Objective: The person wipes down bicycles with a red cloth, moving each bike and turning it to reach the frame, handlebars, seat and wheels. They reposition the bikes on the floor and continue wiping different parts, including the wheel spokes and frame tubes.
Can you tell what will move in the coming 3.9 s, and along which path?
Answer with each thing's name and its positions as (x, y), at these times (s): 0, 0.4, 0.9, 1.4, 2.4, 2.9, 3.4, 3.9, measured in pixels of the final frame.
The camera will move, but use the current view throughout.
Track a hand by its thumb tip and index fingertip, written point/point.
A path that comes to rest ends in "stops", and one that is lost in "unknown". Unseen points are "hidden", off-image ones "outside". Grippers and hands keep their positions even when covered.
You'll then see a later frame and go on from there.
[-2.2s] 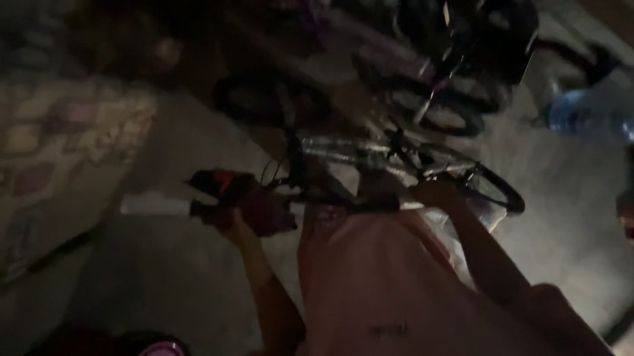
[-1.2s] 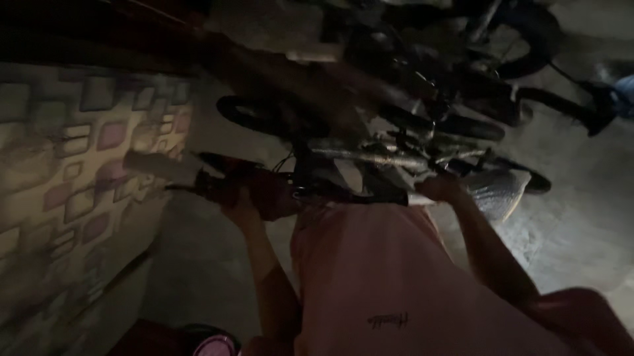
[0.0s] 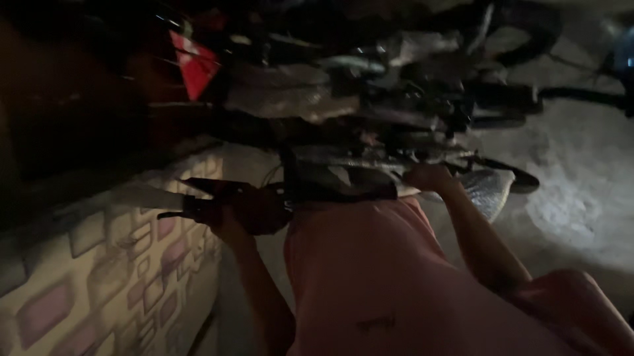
red cloth: (260, 211) (227, 198) (221, 160) (208, 178) (213, 207) (280, 187) (270, 201) (267, 200)
dark grey bicycle with wrapped seat: (362, 160) (323, 159) (297, 146) (306, 149) (306, 159) (358, 198) (358, 198) (365, 185)
left hand: (234, 195)/(224, 193) (200, 186)/(193, 179) (193, 140)/(182, 137) (173, 160)/(167, 158) (213, 187)/(203, 187) (287, 172)/(271, 174) (275, 186)/(252, 197) (289, 189)/(272, 183)
right hand: (404, 182)/(406, 177) (386, 173)/(390, 172) (375, 133)/(387, 143) (360, 150)/(365, 156) (358, 126)/(364, 121) (382, 257)/(384, 251) (387, 248)/(388, 252) (418, 172)/(428, 180)

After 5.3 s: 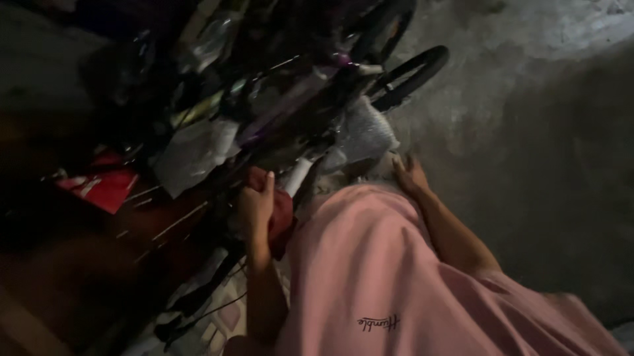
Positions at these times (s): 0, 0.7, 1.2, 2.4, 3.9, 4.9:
red cloth: (274, 210) (610, 120) outside outside hidden hidden
left hand: (279, 171)/(265, 193) outside/(616, 100) outside outside unknown
right hand: (388, 152)/(405, 142) outside/(613, 117) outside outside unknown

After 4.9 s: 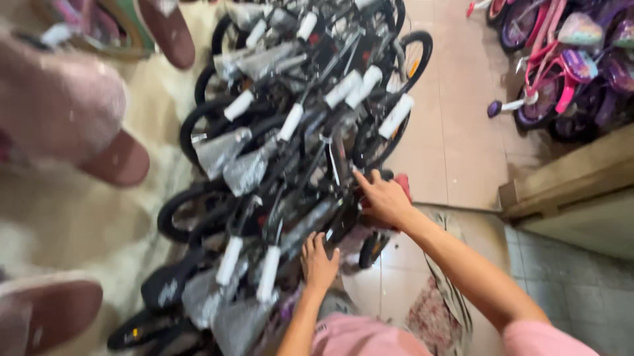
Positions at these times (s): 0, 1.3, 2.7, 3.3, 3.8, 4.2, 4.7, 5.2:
red cloth: (398, 190) outside outside outside outside outside outside outside
purple bicycle with wrapped frame: (302, 289) (346, 344) outside outside outside outside outside outside
left hand: (340, 254)/(323, 235) outside outside outside outside outside outside outside
right hand: (363, 209)/(356, 174) outside outside outside outside outside outside outside

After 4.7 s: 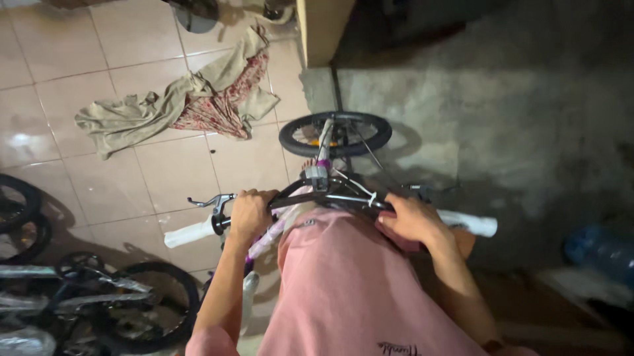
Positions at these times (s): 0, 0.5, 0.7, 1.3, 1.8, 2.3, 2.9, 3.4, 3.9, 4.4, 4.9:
red cloth: (396, 227) (442, 207) (478, 195) (627, 111) outside outside outside outside outside outside outside
purple bicycle with wrapped frame: (272, 229) (337, 209) (379, 189) (503, 147) (593, 131) outside outside outside outside outside outside
left hand: (269, 208)/(278, 195) (320, 178)/(330, 170) (346, 158)/(347, 156) (464, 152)/(464, 142) (565, 137)/(559, 127) outside outside outside outside outside outside
right hand: (381, 219)/(388, 202) (432, 206)/(433, 192) (469, 184)/(469, 172) (599, 125)/(605, 111) outside outside outside outside outside outside outside

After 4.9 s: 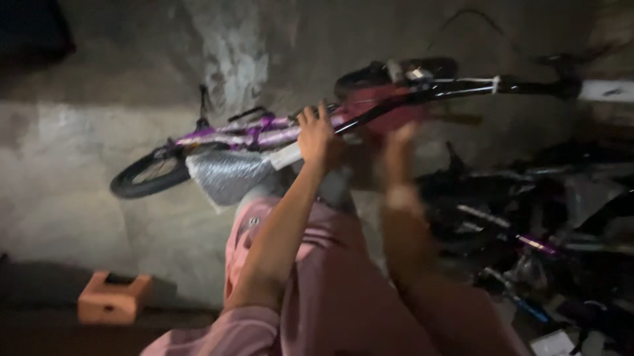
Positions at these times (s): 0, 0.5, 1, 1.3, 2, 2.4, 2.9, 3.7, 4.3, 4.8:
red cloth: (383, 112) (533, 83) (451, 86) (417, 104) (417, 75) (484, 72) (280, 159) (294, 131) (242, 146) (263, 139)
purple bicycle with wrapped frame: (287, 129) (291, 122) (305, 119) (296, 130) (267, 135) (274, 148) (257, 137) (294, 147) (264, 138) (272, 132)
left hand: (334, 133)/(320, 99) (348, 151)/(326, 112) (350, 185)/(334, 155) (360, 199)/(342, 165) (304, 199)/(273, 187) (243, 204)/(232, 210) (254, 194)/(253, 205) (154, 223)/(169, 222) (180, 185)/(192, 188) (177, 182)/(187, 190)
right hand: (403, 89)/(404, 85) (554, 68)/(544, 51) (402, 78)/(398, 79) (391, 90)/(390, 96) (432, 74)/(419, 77) (487, 31)/(476, 36) (269, 149)/(271, 138) (287, 134)/(289, 118) (242, 155)/(242, 143) (276, 148)/(265, 142)

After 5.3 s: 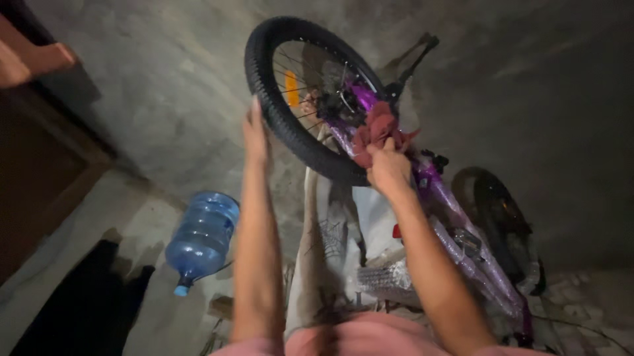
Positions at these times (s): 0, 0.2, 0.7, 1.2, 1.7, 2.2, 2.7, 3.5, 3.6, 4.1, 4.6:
red cloth: (381, 133) (383, 134) (380, 132) (421, 123) (403, 73) (534, 47) (465, 61) stops
purple bicycle with wrapped frame: (428, 198) (430, 200) (430, 194) (423, 198) (427, 177) (439, 189) (426, 202) (425, 196) (426, 192) stops
left hand: (256, 97)/(262, 98) (345, 154)/(332, 146) (346, 170)/(332, 157) (289, 143)/(279, 148) (316, 148)/(299, 144) (303, 151)/(287, 147) (290, 150)/(275, 146) (289, 146)/(277, 143) (289, 145)/(277, 141) (291, 142)/(283, 140) (297, 139)/(285, 135)
right hand: (373, 170)/(370, 153) (372, 167)/(372, 152) (371, 169)/(371, 153) (440, 125)/(440, 112) (402, 104)/(391, 85) (531, 46)/(558, 42) (389, 147)/(388, 131) (392, 133)/(396, 122) (397, 126)/(397, 118) (397, 113)/(396, 109) (415, 129)/(411, 127)

